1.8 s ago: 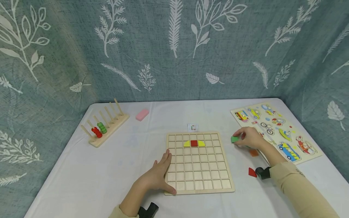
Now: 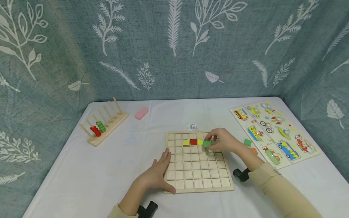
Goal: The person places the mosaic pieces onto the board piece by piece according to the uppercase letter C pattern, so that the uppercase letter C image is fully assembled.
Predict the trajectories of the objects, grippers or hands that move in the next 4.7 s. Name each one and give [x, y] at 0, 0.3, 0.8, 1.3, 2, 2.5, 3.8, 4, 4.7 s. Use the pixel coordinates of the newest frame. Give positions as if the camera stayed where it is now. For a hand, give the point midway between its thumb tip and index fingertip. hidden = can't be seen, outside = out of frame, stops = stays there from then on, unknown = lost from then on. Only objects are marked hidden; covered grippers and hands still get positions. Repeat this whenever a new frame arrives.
green square mosaic tile: [207, 144] [201, 145] [193, 146] [188, 148] stops
right hand: [198, 144] [192, 145] [185, 147] [180, 148] [179, 149] [179, 149] [192, 144] [196, 144] [212, 144]

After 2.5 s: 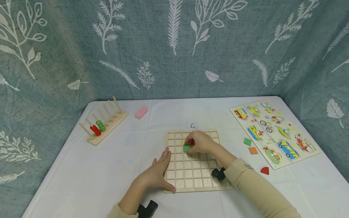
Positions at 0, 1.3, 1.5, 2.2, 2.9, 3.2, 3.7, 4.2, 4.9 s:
right hand: [179, 148] [192, 144] [196, 143] [212, 143] [225, 143] [229, 142] [234, 140] stops

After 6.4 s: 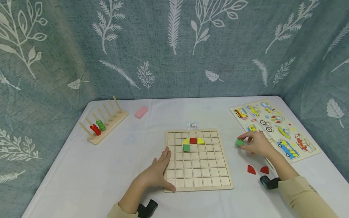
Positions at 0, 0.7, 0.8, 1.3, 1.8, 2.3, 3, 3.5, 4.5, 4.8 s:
green square mosaic tile: [240, 142] [234, 144] [233, 145] [228, 147] [221, 148] [214, 149] [200, 152] [192, 151] [188, 154] [188, 155]
right hand: [230, 142] [226, 144] [225, 144] [219, 146] [213, 148] [205, 149] [191, 151] [184, 150] [180, 153] [180, 154]

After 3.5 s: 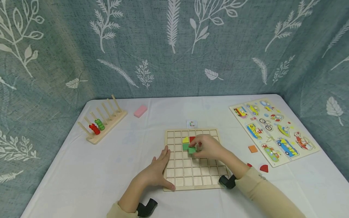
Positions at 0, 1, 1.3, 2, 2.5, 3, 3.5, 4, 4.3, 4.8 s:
right hand: [184, 150] [179, 152] [179, 153] [179, 155] [179, 154] [179, 154] [187, 152] [201, 152] [209, 153] [221, 156]

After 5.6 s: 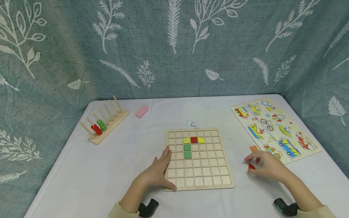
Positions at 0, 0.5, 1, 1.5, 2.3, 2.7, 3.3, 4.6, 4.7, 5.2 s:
red quarter-circle mosaic tile: [251, 168] [251, 168] [252, 169] [253, 169] [253, 169] [253, 168] [247, 164] [219, 165] [216, 166] [205, 165]
right hand: [236, 164] [238, 168] [240, 167] [240, 169] [240, 168] [241, 167] [236, 163] [209, 165] [206, 166] [196, 165]

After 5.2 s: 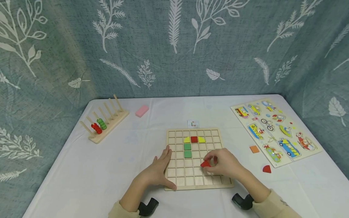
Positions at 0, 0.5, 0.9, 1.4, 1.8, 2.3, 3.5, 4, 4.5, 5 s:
red quarter-circle mosaic tile: [205, 164] [197, 163] [191, 161] stops
right hand: [196, 164] [188, 163] [183, 162] [181, 161] [181, 161] [181, 160] [185, 156] [192, 154] [206, 152] [223, 152]

